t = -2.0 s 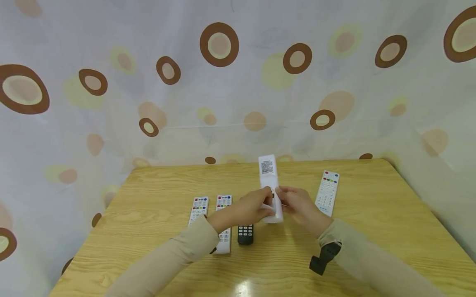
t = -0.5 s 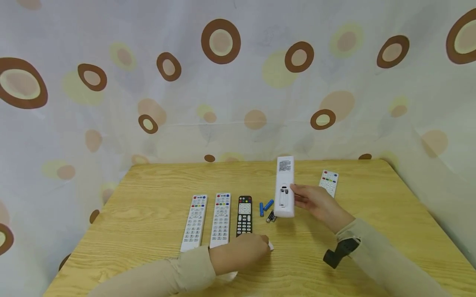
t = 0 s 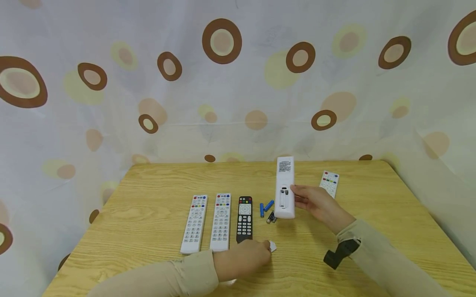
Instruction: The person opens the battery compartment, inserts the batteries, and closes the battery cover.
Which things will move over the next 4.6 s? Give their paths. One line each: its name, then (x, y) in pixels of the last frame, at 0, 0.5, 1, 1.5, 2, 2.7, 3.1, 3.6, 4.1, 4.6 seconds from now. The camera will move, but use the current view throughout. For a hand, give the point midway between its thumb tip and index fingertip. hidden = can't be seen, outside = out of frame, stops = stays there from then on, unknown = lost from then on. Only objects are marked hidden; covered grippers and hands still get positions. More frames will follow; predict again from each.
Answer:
blue battery: (262, 210) (262, 210) (262, 207) (263, 204) (263, 202) (275, 192) (280, 201) (279, 204) (278, 205) (276, 207)
left hand: (267, 254) (267, 221) (268, 207) (270, 208) (269, 200) (281, 188) (286, 195) (285, 197) (283, 200) (282, 203)

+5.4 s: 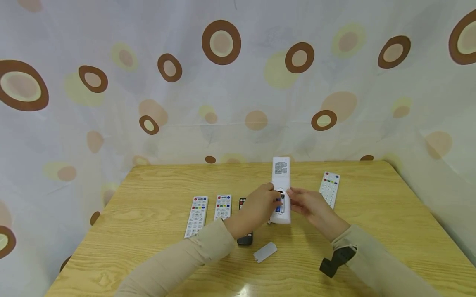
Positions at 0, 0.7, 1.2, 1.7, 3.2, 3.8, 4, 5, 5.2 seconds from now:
white remote control: (281, 189) (291, 191) (293, 191) (291, 191) (289, 188) (285, 187) (283, 187) (281, 191) (279, 190)
blue battery: (278, 206) (288, 204) (290, 205) (288, 205) (286, 202) hidden hidden (279, 204) (277, 204)
blue battery: (271, 208) (271, 208) (274, 206) hidden (272, 196) (284, 203) stops
left hand: (284, 201) (276, 198) (279, 205) (277, 207) (277, 197) (288, 205) (291, 208) (283, 204) (281, 204)
right hand: (291, 188) (301, 189) (303, 191) (301, 191) (299, 188) (296, 187) (295, 187) (292, 190) (291, 190)

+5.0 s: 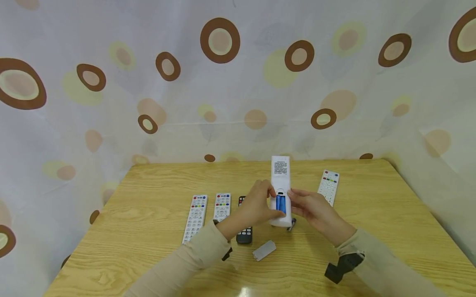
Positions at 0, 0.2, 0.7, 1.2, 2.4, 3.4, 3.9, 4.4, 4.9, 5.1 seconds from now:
white battery cover: (264, 250) (264, 250) (264, 250) (264, 250) (273, 245) (278, 247) (268, 211) (273, 204) stops
left hand: (282, 205) (280, 204) (281, 204) (272, 243) (275, 252) (275, 244) (272, 205) (278, 193) (281, 195) (281, 196)

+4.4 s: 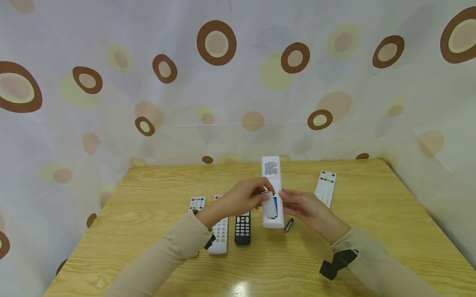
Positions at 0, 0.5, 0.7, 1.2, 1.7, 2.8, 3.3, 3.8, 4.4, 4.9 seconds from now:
white remote control: (273, 190) (272, 190) (273, 189) (272, 191) (273, 190) (274, 184) (274, 181) (272, 175) (266, 188) (263, 201)
white battery cover: (270, 205) (272, 208) (273, 208) (273, 208) (274, 207) (273, 200) (273, 196) (270, 190) hidden hidden
left hand: (275, 194) (278, 196) (278, 197) (278, 199) (279, 196) (276, 191) (276, 192) (279, 190) (267, 188) (264, 200)
right hand: (283, 190) (283, 191) (284, 190) (284, 190) (285, 189) (285, 185) (285, 181) (282, 177) (279, 188) (279, 207)

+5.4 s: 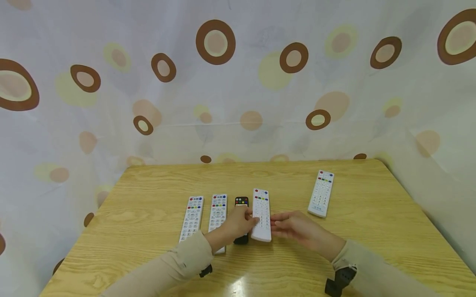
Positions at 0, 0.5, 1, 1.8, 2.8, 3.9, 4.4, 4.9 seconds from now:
white remote control: (261, 214) (260, 217) (262, 220) (263, 222) (263, 225) stops
left hand: (261, 214) (260, 222) (263, 230) (266, 230) (269, 210) stops
right hand: (276, 219) (276, 221) (277, 225) (279, 226) (322, 186) (318, 188) (327, 187) (335, 186)

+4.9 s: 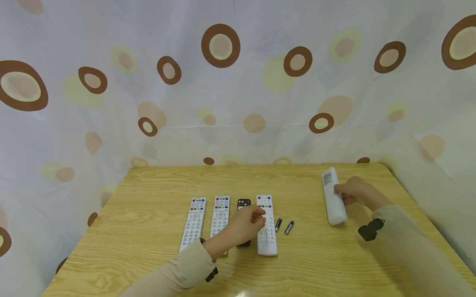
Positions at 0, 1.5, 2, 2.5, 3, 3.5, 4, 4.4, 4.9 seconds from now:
white remote control: (333, 196) (277, 202) (275, 204) (275, 206) (278, 203) (281, 199) (285, 197) (291, 193) (292, 190)
white battery cover: (335, 209) (279, 221) (276, 221) (274, 216) (272, 212) (273, 213) (276, 220) (286, 245) hidden
left hand: (270, 215) (282, 216) (279, 220) (280, 213) (279, 208) (274, 203) (275, 217) (284, 251) (284, 269)
right hand: (339, 189) (286, 198) (283, 198) (282, 200) (287, 197) (290, 195) (295, 193) (301, 189) (301, 186)

